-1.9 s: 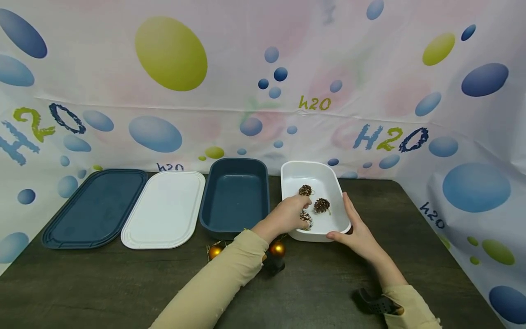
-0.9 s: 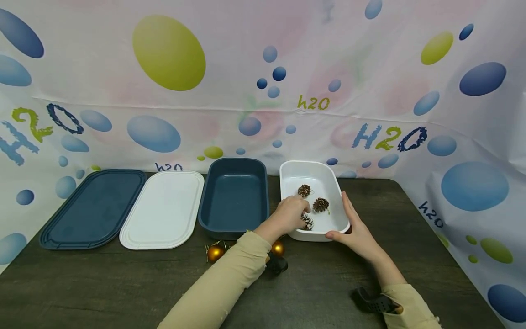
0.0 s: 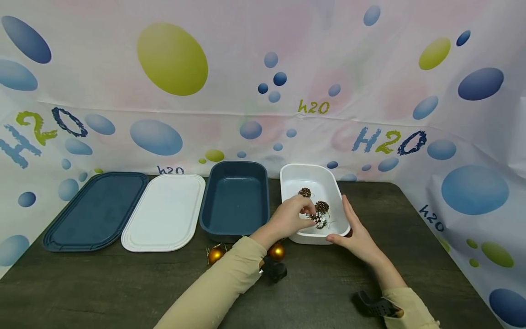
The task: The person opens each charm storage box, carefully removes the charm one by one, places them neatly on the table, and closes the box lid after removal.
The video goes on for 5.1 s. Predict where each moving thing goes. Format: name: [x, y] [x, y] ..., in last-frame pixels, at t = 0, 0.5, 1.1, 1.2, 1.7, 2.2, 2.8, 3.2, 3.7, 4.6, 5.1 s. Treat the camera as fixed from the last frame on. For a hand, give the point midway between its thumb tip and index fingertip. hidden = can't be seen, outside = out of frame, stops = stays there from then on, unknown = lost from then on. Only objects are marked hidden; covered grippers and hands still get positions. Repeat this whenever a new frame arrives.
white-tipped pine cone: [318, 219] [320, 209] [289, 209] [286, 212] [262, 225] [235, 254] [220, 270] [215, 273] stops
left hand: [315, 221] [314, 210] [288, 211] [284, 215] [260, 233] [231, 260] [215, 278] [211, 279] [210, 278] [208, 267] [235, 232]

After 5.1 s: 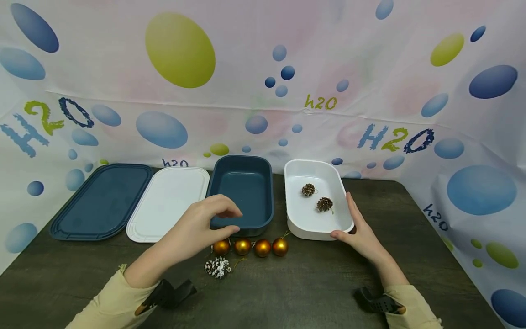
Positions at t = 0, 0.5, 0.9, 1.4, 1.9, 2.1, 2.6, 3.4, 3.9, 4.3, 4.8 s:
left hand: [240, 226] [281, 211] [317, 207] [332, 204] [332, 202] [330, 202] [329, 207] [325, 214] [326, 212] [325, 208] [330, 205]

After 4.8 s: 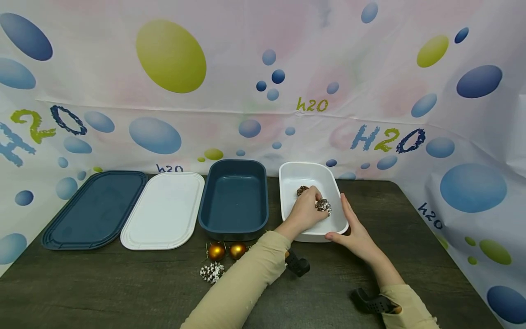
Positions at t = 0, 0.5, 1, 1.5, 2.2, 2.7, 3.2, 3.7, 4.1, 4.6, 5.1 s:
white-tipped pine cone: [323, 206] [326, 203] [333, 203] [332, 199] [327, 196] [310, 207] [267, 224] [247, 247] [241, 261] [241, 270] [242, 270]
left hand: [325, 206] [331, 204] [335, 205] [334, 200] [328, 198] [309, 210] [267, 227] [247, 249] [241, 263] [244, 273] [246, 273]

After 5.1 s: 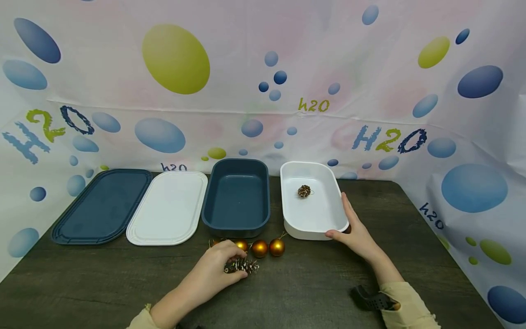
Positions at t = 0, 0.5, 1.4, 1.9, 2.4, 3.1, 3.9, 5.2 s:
left hand: [247, 269] [246, 270] [243, 252] [250, 215] [274, 199] [302, 191] [310, 185] [304, 200]

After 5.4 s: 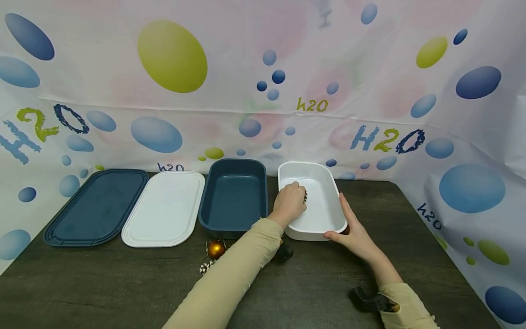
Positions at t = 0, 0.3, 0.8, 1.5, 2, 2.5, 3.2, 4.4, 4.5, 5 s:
white-tipped pine cone: [305, 196] [305, 198] [305, 201] [306, 191] [313, 196] [305, 203] [278, 246] [269, 268] stops
left hand: [302, 202] [303, 200] [304, 200] [310, 192] [317, 195] [306, 204] [280, 249] [270, 273] stops

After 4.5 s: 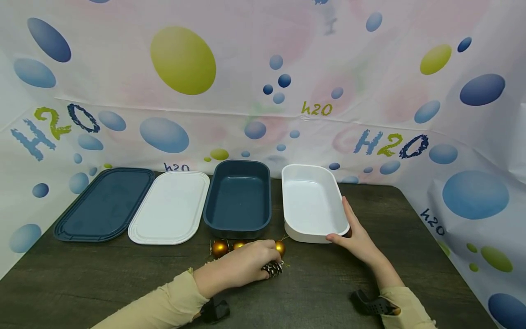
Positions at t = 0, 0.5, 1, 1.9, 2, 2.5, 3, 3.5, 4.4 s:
left hand: [273, 273] [275, 273] [246, 247] [149, 234] [144, 233] [127, 232] [123, 234] [121, 233] [117, 229]
right hand: [336, 216] [336, 216] [336, 215] [333, 217] [330, 217] [293, 216] [267, 218] [260, 218] unknown

